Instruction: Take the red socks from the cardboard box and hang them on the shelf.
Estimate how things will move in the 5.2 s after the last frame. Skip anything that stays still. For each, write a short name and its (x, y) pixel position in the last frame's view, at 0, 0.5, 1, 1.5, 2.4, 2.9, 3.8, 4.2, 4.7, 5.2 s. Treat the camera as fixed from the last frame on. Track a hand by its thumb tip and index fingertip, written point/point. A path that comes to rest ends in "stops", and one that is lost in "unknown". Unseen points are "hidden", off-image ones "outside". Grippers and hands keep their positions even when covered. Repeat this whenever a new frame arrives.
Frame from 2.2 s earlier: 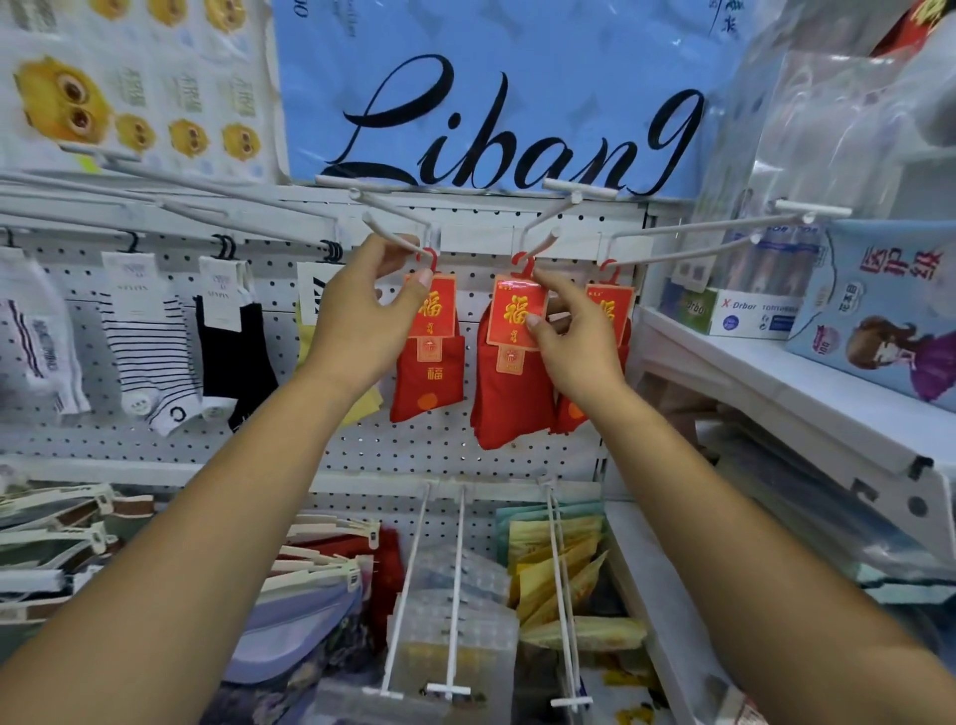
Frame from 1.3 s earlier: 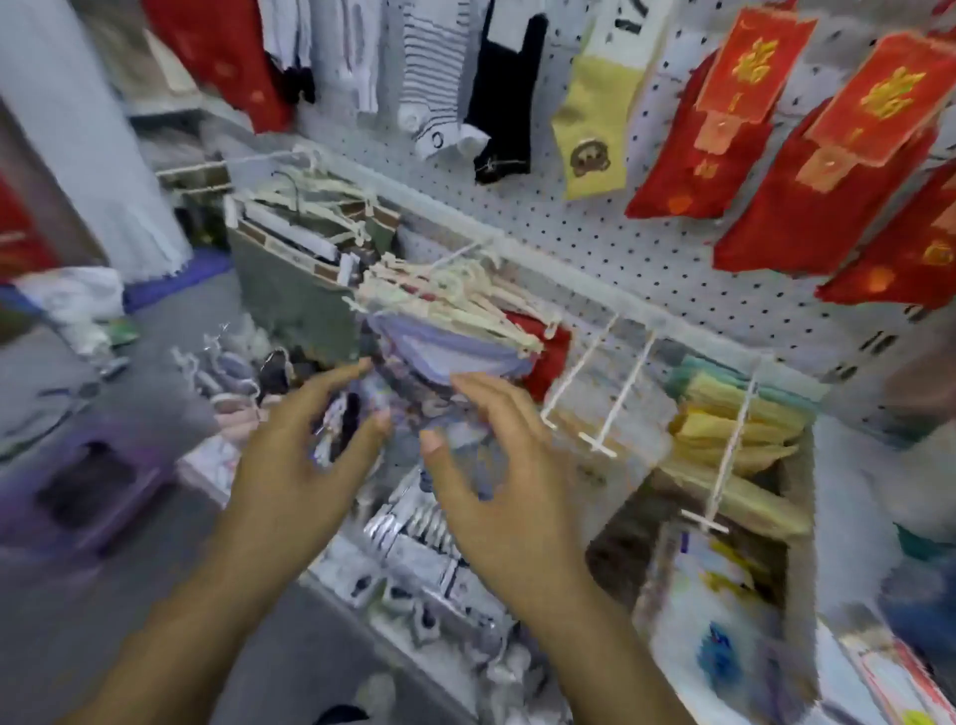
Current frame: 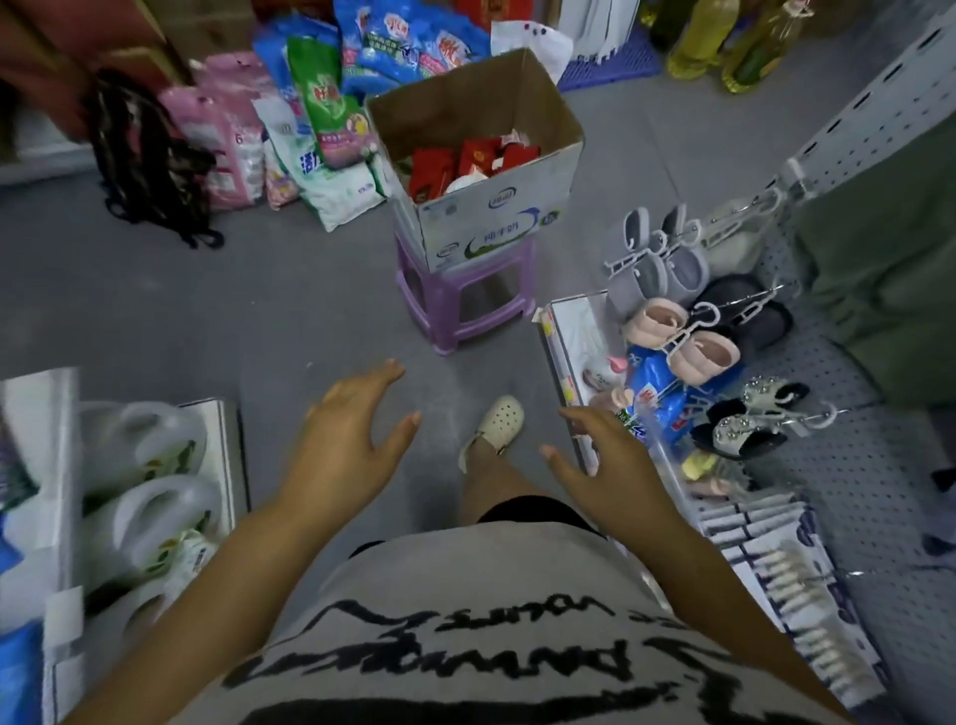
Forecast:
red socks with dark tag and large gold emblem: (432, 172) (432, 172) (432, 172) (432, 172) (426, 114) (426, 105) (539, 75) outside outside outside
red socks with red and gold tag: hidden hidden hidden hidden hidden (461, 89) (577, 125) (663, 81) (578, 108) (649, 167)
left hand: (416, 419)/(399, 370) (406, 186)/(386, 160) (378, 77)/(377, 60) (406, 112)/(412, 104) (416, 76)/(405, 95) (429, 77)/(431, 85) (543, 60)/(554, 36) outside outside outside
right hand: (547, 454)/(556, 418) (508, 201)/(511, 175) (462, 116)/(477, 115) (432, 166)/(450, 183) (422, 109)/(422, 120) (445, 95)/(442, 114) (623, 98)/(615, 105) (718, 14)/(744, 7) (631, 34)/(641, 59) (699, 85)/(714, 110)

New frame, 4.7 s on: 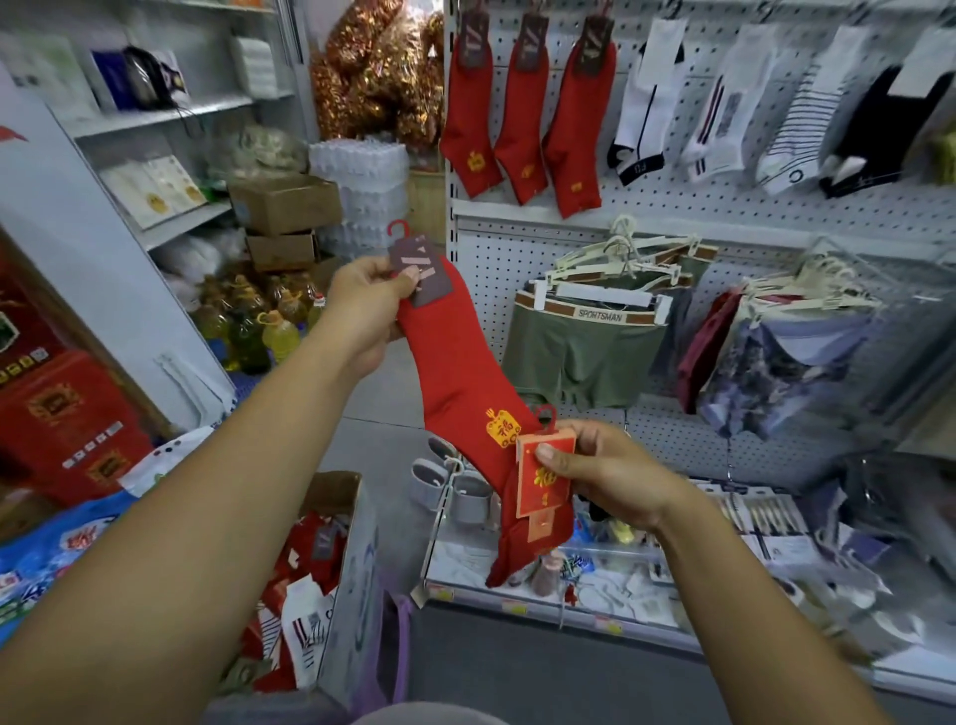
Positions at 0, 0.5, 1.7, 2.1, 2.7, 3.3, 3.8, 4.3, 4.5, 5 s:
red socks with dark tag and large gold emblem: (456, 366) (492, 356) (453, 112) (463, 104) (479, 79) hidden hidden hidden hidden hidden
red socks with red and gold tag: (538, 501) (597, 483) (538, 142) (537, 152) (590, 152) (894, 227) outside outside outside outside
left hand: (414, 276)/(423, 269) (441, 266)/(441, 256) (470, 44)/(469, 39) (459, 40)/(462, 44) (594, 135)/(590, 141) (908, 209)/(892, 215) outside outside outside outside
right hand: (533, 452)/(524, 449) (578, 436)/(575, 433) (533, 83)/(536, 92) (540, 94)/(539, 105) (626, 100)/(613, 113) outside/(934, 195) outside outside outside outside

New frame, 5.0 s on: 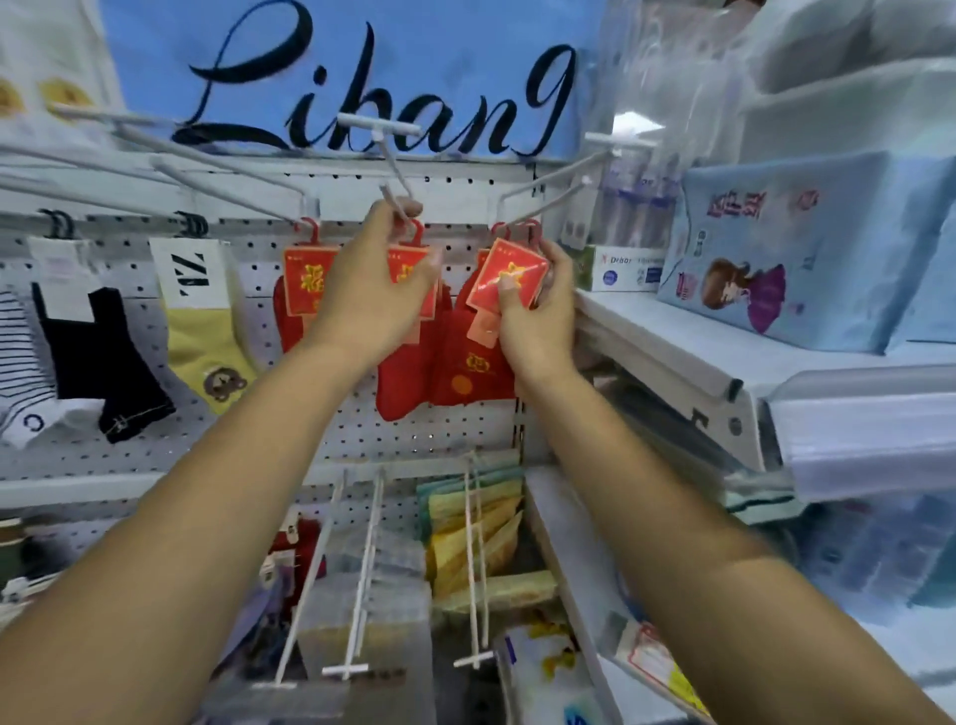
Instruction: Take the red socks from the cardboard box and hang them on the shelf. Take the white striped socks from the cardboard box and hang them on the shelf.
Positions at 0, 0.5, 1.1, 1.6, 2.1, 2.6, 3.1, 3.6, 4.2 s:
left hand: (441, 255)/(424, 212) (434, 269)/(418, 208) (409, 295)/(392, 222) (260, 591)/(276, 502) outside unknown
right hand: (507, 280)/(538, 239) (501, 283)/(511, 231) (503, 332)/(537, 271) (427, 603)/(472, 522) outside unknown

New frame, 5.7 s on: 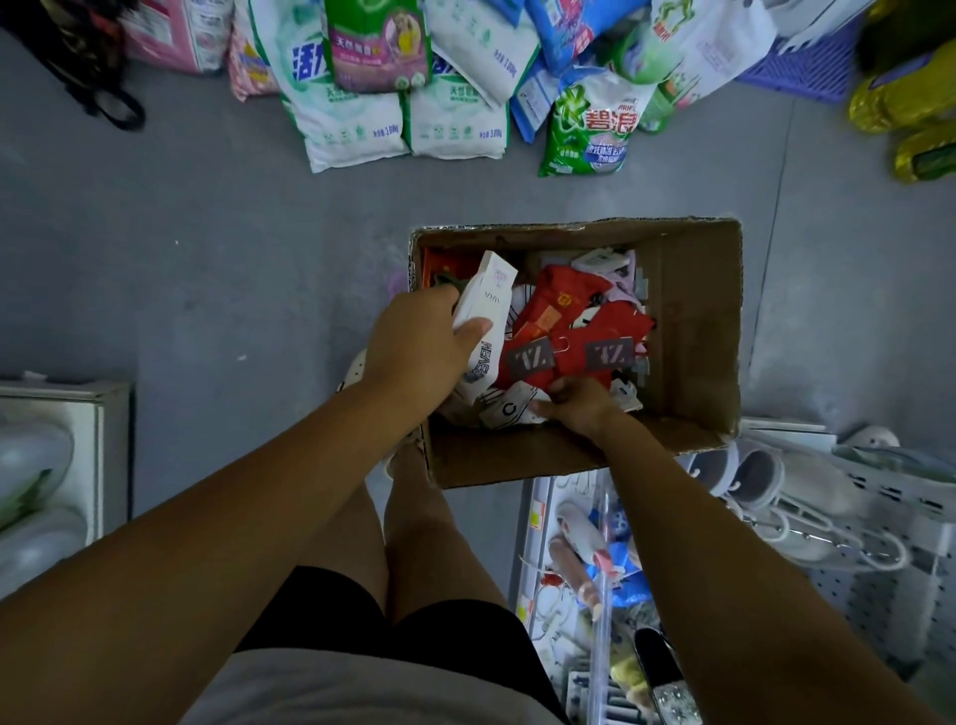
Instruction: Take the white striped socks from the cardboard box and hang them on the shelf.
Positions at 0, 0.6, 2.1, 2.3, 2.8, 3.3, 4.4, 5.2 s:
white socks with red and black stripe and lettering: (481, 326) (497, 288) outside outside outside hidden hidden hidden
white socks with thin black stripes: (512, 405) (592, 342) outside outside outside hidden hidden hidden
left hand: (487, 314)/(461, 315) (494, 270)/(479, 250) outside outside outside unknown
right hand: (528, 403)/(538, 401) (637, 346)/(624, 354) outside outside outside unknown

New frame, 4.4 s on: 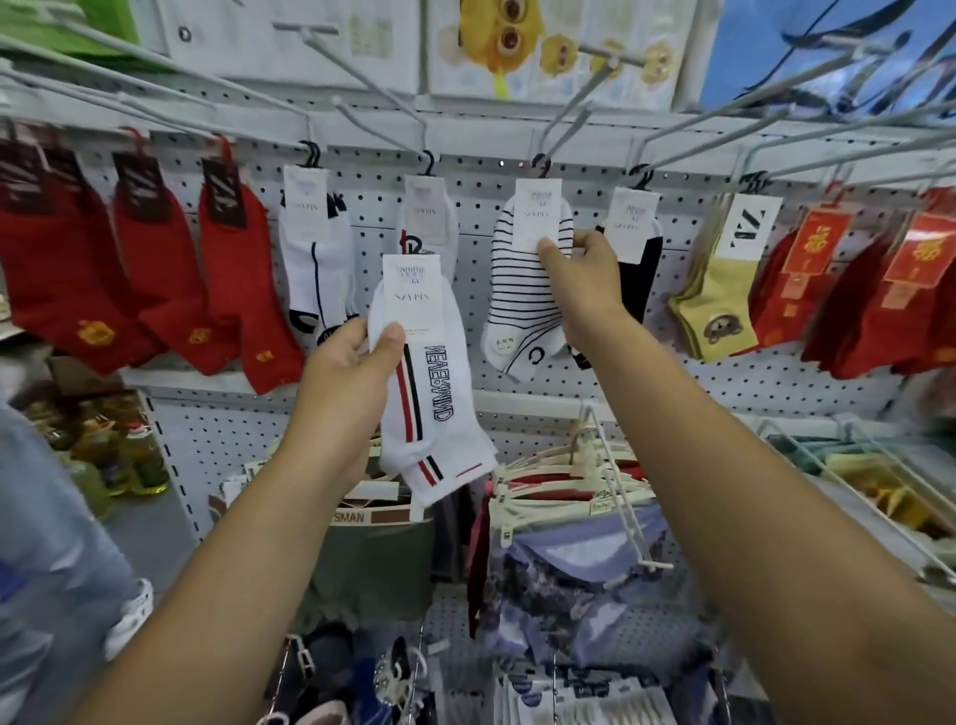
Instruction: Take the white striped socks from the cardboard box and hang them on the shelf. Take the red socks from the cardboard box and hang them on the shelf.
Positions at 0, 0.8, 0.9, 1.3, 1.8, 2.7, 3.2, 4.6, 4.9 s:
white socks with red and black stripe and lettering: (426, 381) (433, 319) (435, 293) (425, 266) (422, 266) hidden hidden hidden hidden
white socks with thin black stripes: (527, 281) (518, 260) (518, 260) (518, 260) (518, 260) hidden hidden hidden hidden
left hand: (393, 325)/(408, 319) (399, 233)/(387, 217) (390, 181)/(365, 158) (396, 135)/(395, 135) (382, 157)/(387, 133) outside unknown
right hand: (544, 240)/(553, 241) (455, 227)/(467, 220) (453, 206)/(464, 193) (424, 182)/(428, 162) (430, 202)/(450, 189) outside outside outside outside

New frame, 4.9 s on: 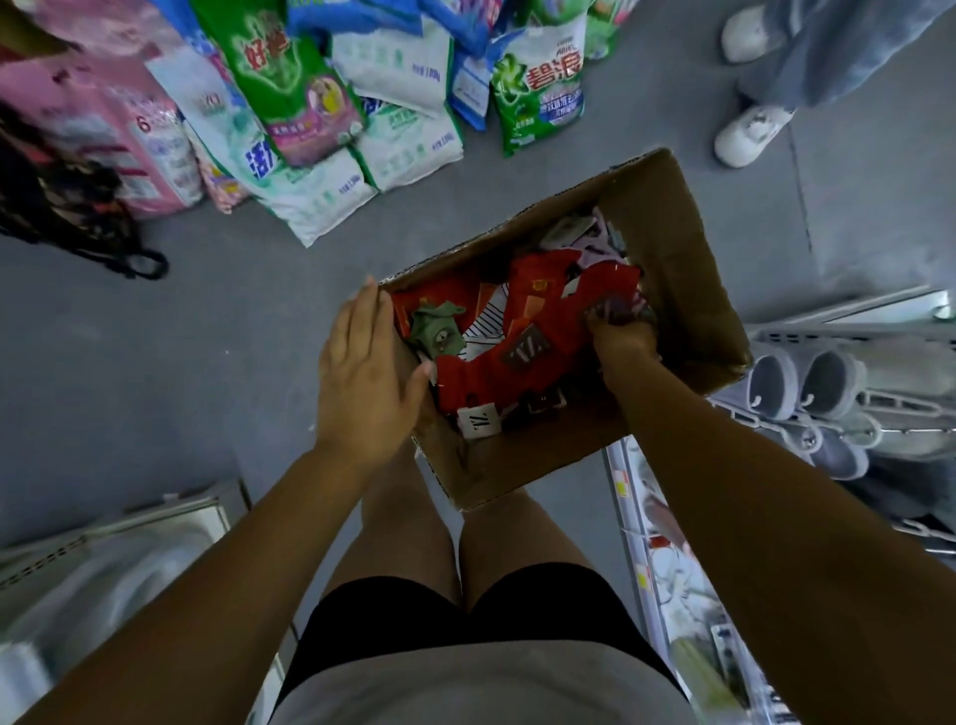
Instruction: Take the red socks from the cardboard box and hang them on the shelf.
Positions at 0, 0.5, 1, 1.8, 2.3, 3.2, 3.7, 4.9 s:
red socks with dark tag and small gold mark: (496, 369) (496, 369) (485, 377) (485, 391) (478, 478) outside outside hidden
red socks with dark tag and round gold mark: (600, 296) (596, 314) (538, 361) (553, 376) (571, 495) outside outside hidden
left hand: (429, 358)/(379, 295) (420, 356)/(380, 291) (419, 358)/(380, 291) (462, 341)/(441, 291) (522, 446)/(496, 434) outside outside unknown
right hand: (586, 305)/(619, 319) (638, 303)/(636, 303) (547, 349)/(550, 346) (566, 354)/(560, 360) (591, 488)/(575, 468) outside outside unknown

